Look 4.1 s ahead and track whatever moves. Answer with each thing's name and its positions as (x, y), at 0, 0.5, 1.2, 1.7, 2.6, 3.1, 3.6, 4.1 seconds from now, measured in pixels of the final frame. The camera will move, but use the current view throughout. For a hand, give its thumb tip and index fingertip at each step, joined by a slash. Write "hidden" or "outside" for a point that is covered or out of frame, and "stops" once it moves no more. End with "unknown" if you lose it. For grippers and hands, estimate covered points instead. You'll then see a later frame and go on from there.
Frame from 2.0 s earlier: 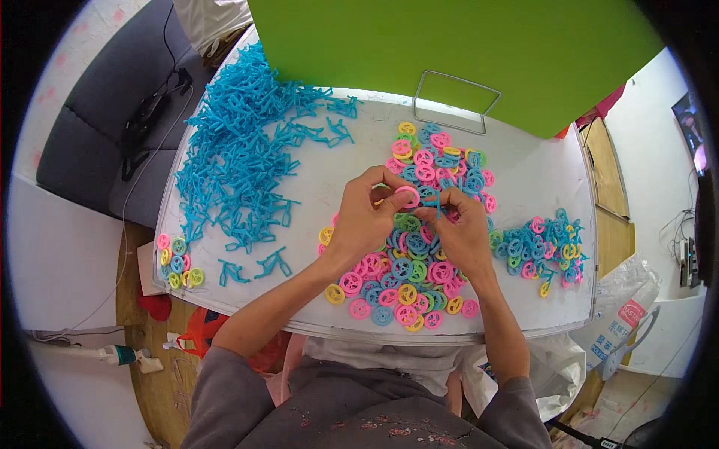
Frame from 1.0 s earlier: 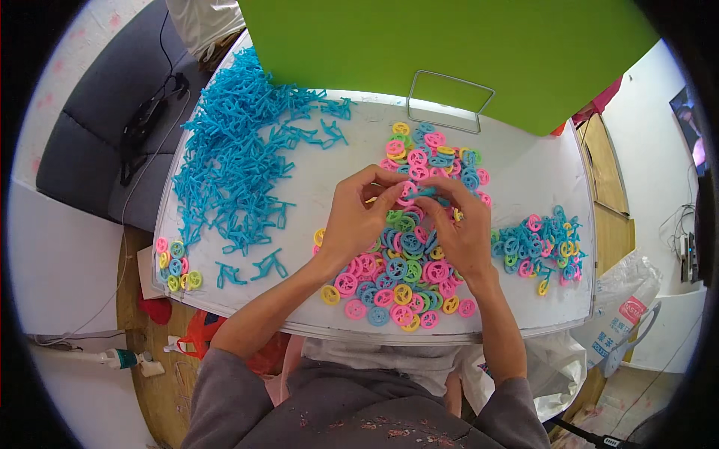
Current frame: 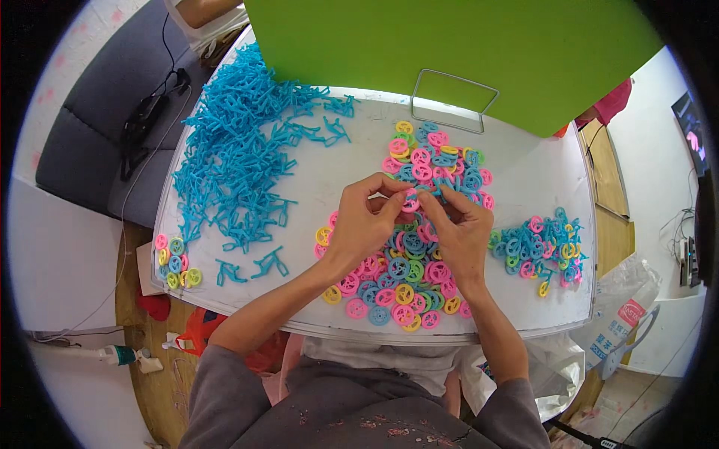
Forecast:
blue plastic toy bike frame: (335, 130) (335, 130) (335, 130) (335, 130) (422, 199) (429, 191) stops
left hand: (404, 195)/(410, 191) (404, 190)/(409, 191) (404, 190)/(410, 187) (406, 188)/(406, 172) (400, 209)/(404, 199) (389, 181)/(384, 176) (403, 191)/(402, 186) (398, 192)/(397, 188)
right hand: (425, 197)/(427, 190) (426, 202)/(428, 189) (424, 201)/(425, 185) (433, 194)/(435, 169) (428, 203)/(429, 169) (428, 195)/(429, 184) (421, 197)/(418, 200) (419, 193)/(415, 201)

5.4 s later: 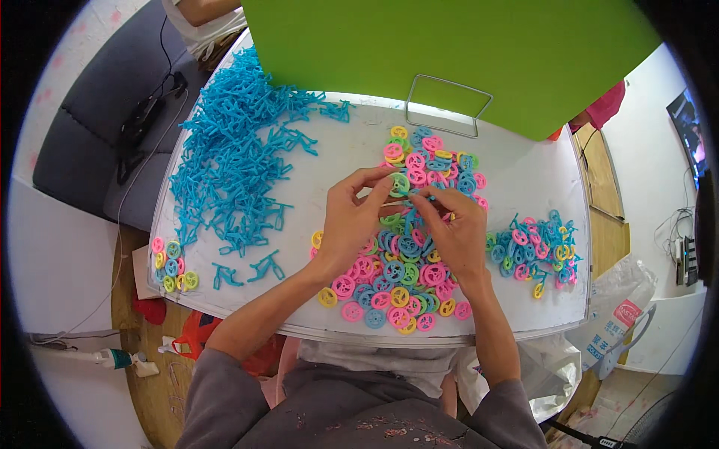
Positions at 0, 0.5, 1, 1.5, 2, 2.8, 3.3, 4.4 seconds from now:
blue plastic toy bike frame: (420, 198) (423, 196) (422, 196) (417, 202) (416, 200) (432, 187) (424, 201) (419, 210)
green toy wheel: (398, 185) (402, 190) (403, 192) (394, 201) (399, 205) (414, 199) hidden hidden
left hand: (390, 181)/(398, 170) (394, 187)/(399, 176) (393, 190)/(398, 179) (387, 190)/(397, 185) (396, 195)/(406, 189) (385, 204)/(390, 193) (396, 192)/(402, 182) (383, 198)/(389, 195)
right hand: (419, 202)/(421, 194) (417, 201)/(422, 198) (417, 202)/(422, 199) (409, 208)/(415, 207) (418, 203)/(417, 191) (435, 202)/(438, 186) (433, 210)/(428, 197) (426, 219)/(418, 207)

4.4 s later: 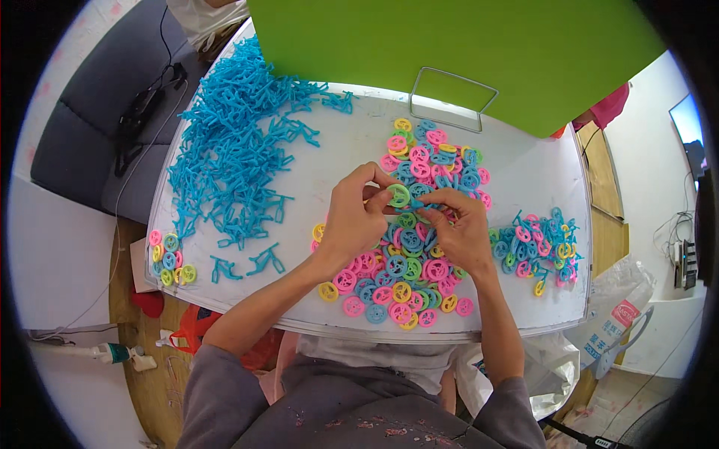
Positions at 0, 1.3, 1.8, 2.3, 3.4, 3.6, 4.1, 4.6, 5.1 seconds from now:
green toy wheel: hidden (424, 231) (409, 220) (432, 220) hidden hidden hidden hidden hidden
blue plastic toy bike frame: (306, 132) (306, 132) (306, 132) (306, 132) (426, 197) (419, 204) (421, 207) (420, 205) (424, 200)
yellow toy wheel: hidden hidden hidden hidden (363, 203) (366, 192) (393, 196) (394, 196) (400, 194)
left hand: (386, 191)/(393, 188) (397, 195)/(403, 195) (397, 190)/(405, 179) (401, 200)/(406, 183) (360, 187)/(360, 173) (364, 184)/(362, 176) (391, 196)/(393, 191) (391, 195)/(389, 190) (395, 194)/(398, 191)
right hand: (429, 214)/(422, 201) (423, 213)/(421, 199) (435, 204)/(434, 192) (436, 207)/(439, 190) (421, 205)/(420, 194) (420, 209)/(419, 195) (421, 214)/(419, 203) stops

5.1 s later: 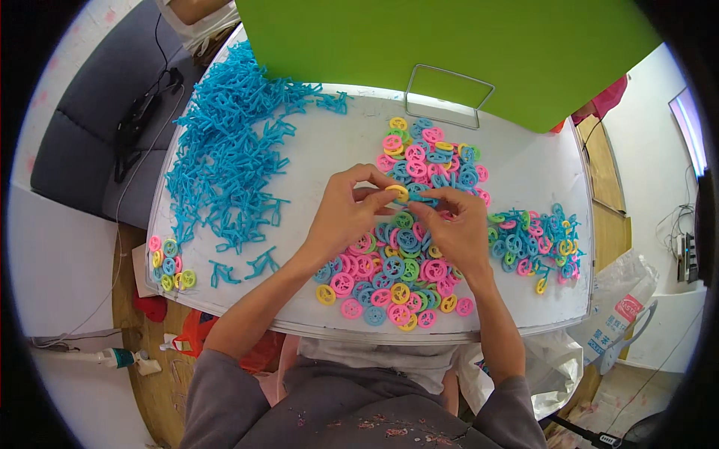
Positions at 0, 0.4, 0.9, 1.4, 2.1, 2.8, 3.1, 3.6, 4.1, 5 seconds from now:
yellow toy wheel: (397, 194) (401, 197) (402, 198) (400, 201) (388, 188) (411, 221) (414, 227) (422, 230) (421, 236) (423, 230)
yellow toy wheel: hidden hidden hidden hidden hidden (370, 194) (389, 186) (394, 197) (397, 197) (405, 191)
left hand: (392, 194)/(394, 191) (392, 191)/(397, 189) (392, 191)/(395, 188) (388, 194)/(390, 194) (383, 177)/(393, 175) (370, 208)/(364, 197) (392, 187)/(387, 180) (396, 193)/(391, 191) (393, 196)/(389, 195) (397, 188)/(401, 180)
right hand: (415, 212)/(417, 202) (417, 206)/(418, 199) (415, 209)/(421, 200) (414, 211)/(413, 201) (420, 213)/(417, 184) (422, 202)/(425, 193) (417, 203)/(424, 197) (414, 204)/(413, 200) (416, 195)/(409, 201) (417, 200)/(422, 189)

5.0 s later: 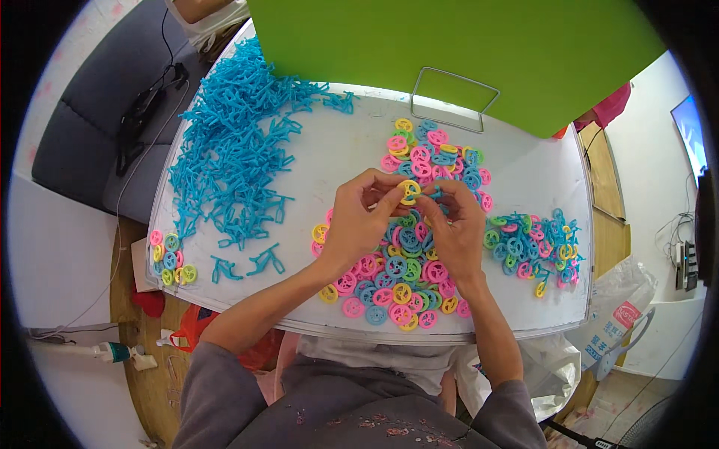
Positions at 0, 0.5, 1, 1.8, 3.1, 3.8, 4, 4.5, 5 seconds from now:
blue plastic toy bike frame: hidden hidden hidden hidden (332, 172) (422, 190) (423, 190) (423, 194) (416, 197)
pink toy wheel: hidden hidden hidden hidden (375, 189) (375, 189) (372, 194) (398, 194) (391, 193)
left hand: (401, 188)/(406, 181) (404, 196)/(410, 191) (397, 193)/(404, 191) (400, 190)/(410, 186) (321, 156)/(315, 152) (374, 171)/(370, 165) (371, 186)/(368, 177) (400, 186)/(397, 188) (393, 191)/(388, 190)
right hand: (421, 201)/(426, 190) (420, 200)/(422, 197) (414, 207)/(420, 206) (417, 207)/(419, 198) (491, 199)/(483, 166) (416, 197)/(419, 182) (419, 195)/(420, 182) (416, 202)/(417, 193) (412, 199)/(410, 195)

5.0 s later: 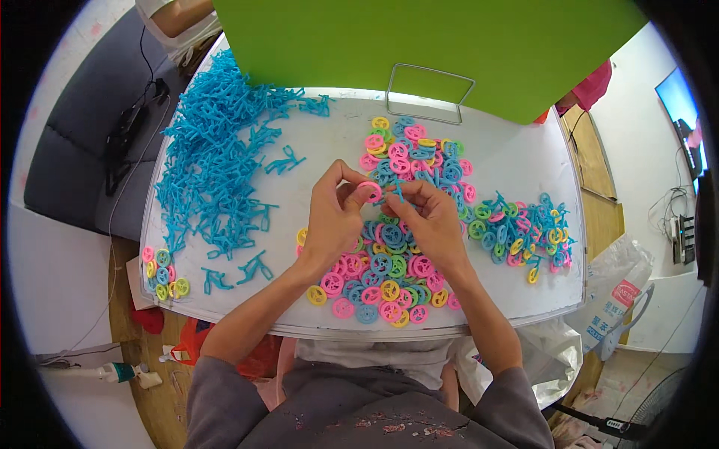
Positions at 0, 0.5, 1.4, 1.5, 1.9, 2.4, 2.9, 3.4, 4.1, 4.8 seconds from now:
blue plastic toy bike frame: (395, 193) (400, 189) (401, 194) (401, 196) (401, 197) (400, 202) (399, 194) (394, 195) (399, 235) (407, 189)
left hand: (372, 190)/(367, 189) (374, 187)/(369, 185) (376, 189)/(380, 190) (376, 193)/(379, 193) (371, 195)/(376, 193) (366, 194)/(375, 194) (371, 189)/(375, 188) (372, 185)/(376, 186) (385, 208)/(391, 200) (377, 179)/(374, 183)
right hand: (392, 196)/(390, 192) (395, 195)/(395, 186) (399, 200)/(401, 193) (397, 202)/(400, 193) (395, 203)/(399, 199) (393, 205)/(396, 200) (393, 198)/(395, 196) (400, 208)/(391, 198) (411, 226)/(382, 219) (410, 200)/(419, 190)

